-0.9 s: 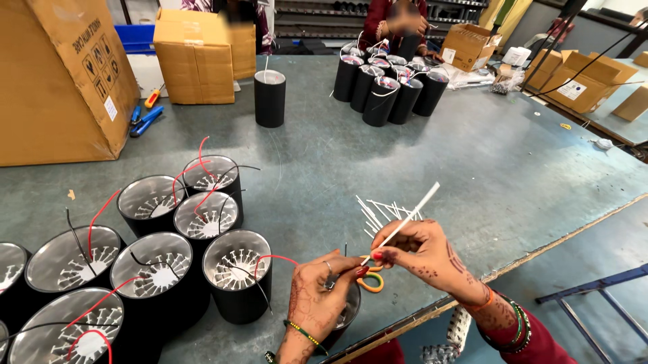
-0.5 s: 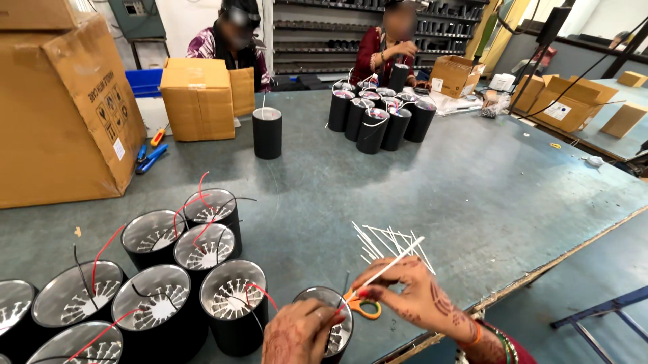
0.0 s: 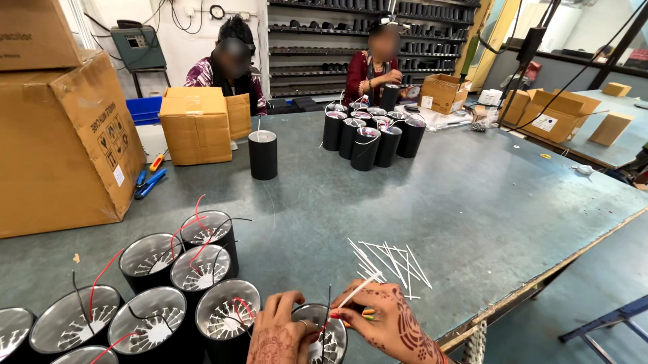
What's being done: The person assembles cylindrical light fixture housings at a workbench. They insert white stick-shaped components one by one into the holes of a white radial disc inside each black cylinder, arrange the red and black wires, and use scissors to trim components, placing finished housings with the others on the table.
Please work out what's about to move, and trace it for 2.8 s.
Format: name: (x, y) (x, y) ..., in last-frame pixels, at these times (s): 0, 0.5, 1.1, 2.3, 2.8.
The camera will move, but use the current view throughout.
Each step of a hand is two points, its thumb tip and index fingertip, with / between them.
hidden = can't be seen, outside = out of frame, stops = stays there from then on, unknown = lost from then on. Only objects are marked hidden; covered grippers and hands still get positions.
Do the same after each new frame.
thin white stick-shaped sleeve: (356, 291) (336, 296) (311, 301) (320, 293) (332, 309)
left hand: (309, 342)/(315, 326) (303, 340)/(308, 320) (294, 338)/(301, 327) (293, 332)/(300, 322) (296, 324)/(294, 306)
right hand: (337, 312)/(335, 308) (316, 323)/(314, 317) (311, 326)/(310, 324) (321, 323)/(314, 324) (324, 326)/(320, 322)

